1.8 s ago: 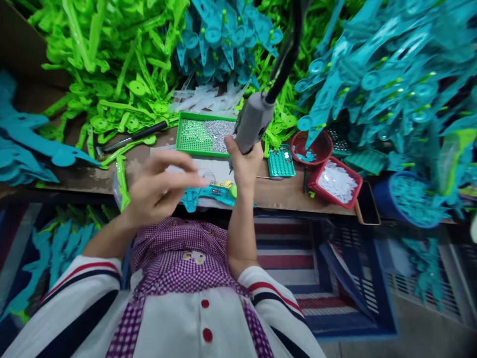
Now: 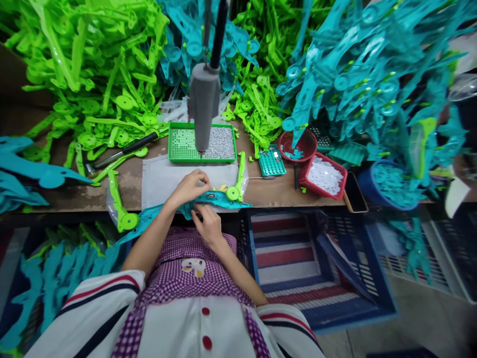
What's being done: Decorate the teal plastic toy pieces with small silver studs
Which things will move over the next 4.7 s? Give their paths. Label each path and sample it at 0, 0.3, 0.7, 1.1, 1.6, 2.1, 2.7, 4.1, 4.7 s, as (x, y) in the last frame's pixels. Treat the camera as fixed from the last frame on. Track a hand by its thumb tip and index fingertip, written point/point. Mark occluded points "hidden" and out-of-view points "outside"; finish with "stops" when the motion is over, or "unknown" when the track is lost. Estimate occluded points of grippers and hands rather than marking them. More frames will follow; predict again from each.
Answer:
left hand: (208, 185)/(208, 187) (203, 183)/(204, 186) (196, 186)/(198, 188) (209, 178)/(210, 180) (204, 181)/(204, 183) (196, 179)/(197, 181) (188, 191)/(187, 194) (189, 211)/(194, 204) (187, 212)/(192, 211)
right hand: (194, 212)/(191, 208) (193, 215)/(188, 211) (195, 212)/(191, 207) (191, 214)/(190, 204) (214, 193)/(212, 192) (217, 194)/(214, 189) (204, 210)/(202, 208) (202, 202)/(199, 202) (190, 190)/(186, 193)

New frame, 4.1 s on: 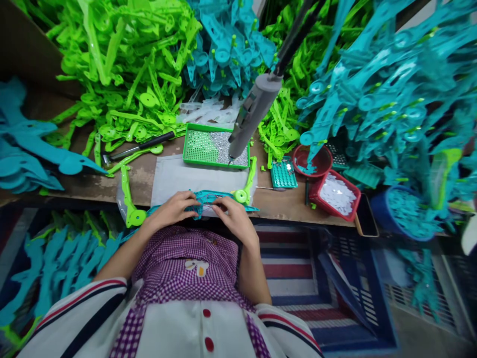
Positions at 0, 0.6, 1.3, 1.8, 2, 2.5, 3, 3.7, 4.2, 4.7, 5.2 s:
left hand: (197, 213)/(202, 206) (195, 213)/(199, 212) (201, 197)/(200, 200) (202, 191)/(195, 193) (197, 199)/(196, 201) (198, 198)/(200, 199) (202, 195)/(199, 193) (196, 206)/(200, 200) (199, 208)/(203, 205) (199, 207)/(204, 202) (204, 210)/(205, 202)
right hand: (212, 205)/(209, 205) (200, 192)/(195, 195) (200, 175)/(198, 179) (198, 200)/(196, 200) (205, 191)/(204, 191) (210, 180)/(207, 183) (203, 197)/(200, 193) (201, 195)/(199, 195) (202, 195)/(200, 196) (201, 191)/(199, 194) (202, 189)/(199, 193)

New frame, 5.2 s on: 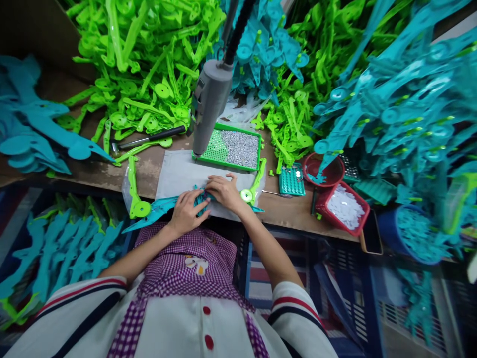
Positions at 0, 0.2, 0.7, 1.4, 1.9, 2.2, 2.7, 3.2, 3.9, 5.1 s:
left hand: (208, 208)/(210, 201) (207, 207)/(209, 200) (204, 200)/(208, 200) (205, 192)/(203, 191) (208, 194)/(206, 187) (209, 194)/(207, 189) (182, 218)/(189, 201) (152, 197)/(152, 194) (154, 196)/(151, 198) (150, 172)/(151, 176)
right hand: (208, 187)/(204, 190) (208, 189)/(204, 192) (206, 189)/(204, 192) (208, 193)/(203, 191) (211, 193)/(209, 191) (212, 192)/(210, 190) (213, 191)/(212, 191) (214, 191)/(212, 192) (213, 191)/(213, 191) (213, 184)/(212, 184)

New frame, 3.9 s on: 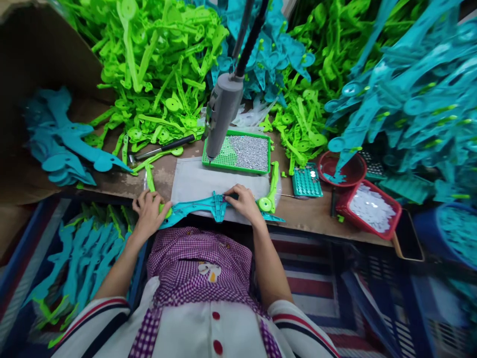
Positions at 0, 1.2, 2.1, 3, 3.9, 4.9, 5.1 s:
teal toy bow with green arms: (215, 205) (213, 196) (210, 193) (213, 192) stops
left hand: (168, 203)/(165, 206) (164, 181)/(165, 184) (217, 191)/(220, 183) (220, 188)/(219, 185) (221, 196)/(225, 192) (218, 205)/(226, 194) (217, 207)/(225, 198)
right hand: (225, 197)/(224, 197) (224, 190)/(224, 190) (219, 187)/(217, 186) (227, 204)/(222, 198) (236, 202)/(233, 199) (239, 194)/(236, 191) (225, 197)/(223, 192)

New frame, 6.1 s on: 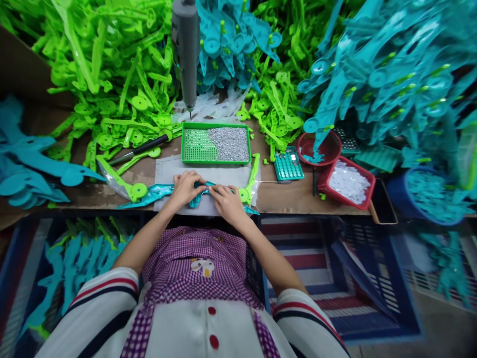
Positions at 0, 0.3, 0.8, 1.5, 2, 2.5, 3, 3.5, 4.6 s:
right hand: (214, 198)/(206, 189) (214, 194)/(207, 184) (223, 189)/(217, 186) (203, 191)/(200, 182) (216, 189)/(212, 177) (232, 197)/(230, 192) (224, 199)/(221, 194) (227, 202)/(221, 195) (227, 202)/(219, 195)

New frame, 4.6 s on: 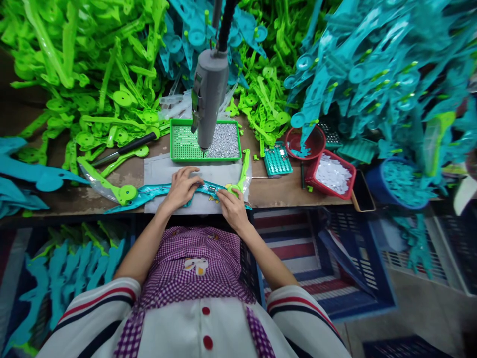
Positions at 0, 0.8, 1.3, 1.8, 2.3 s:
right hand: (220, 199)/(212, 193) (214, 197)/(209, 191) (213, 187)/(208, 181) (232, 171)/(225, 168) (251, 142)/(246, 140)

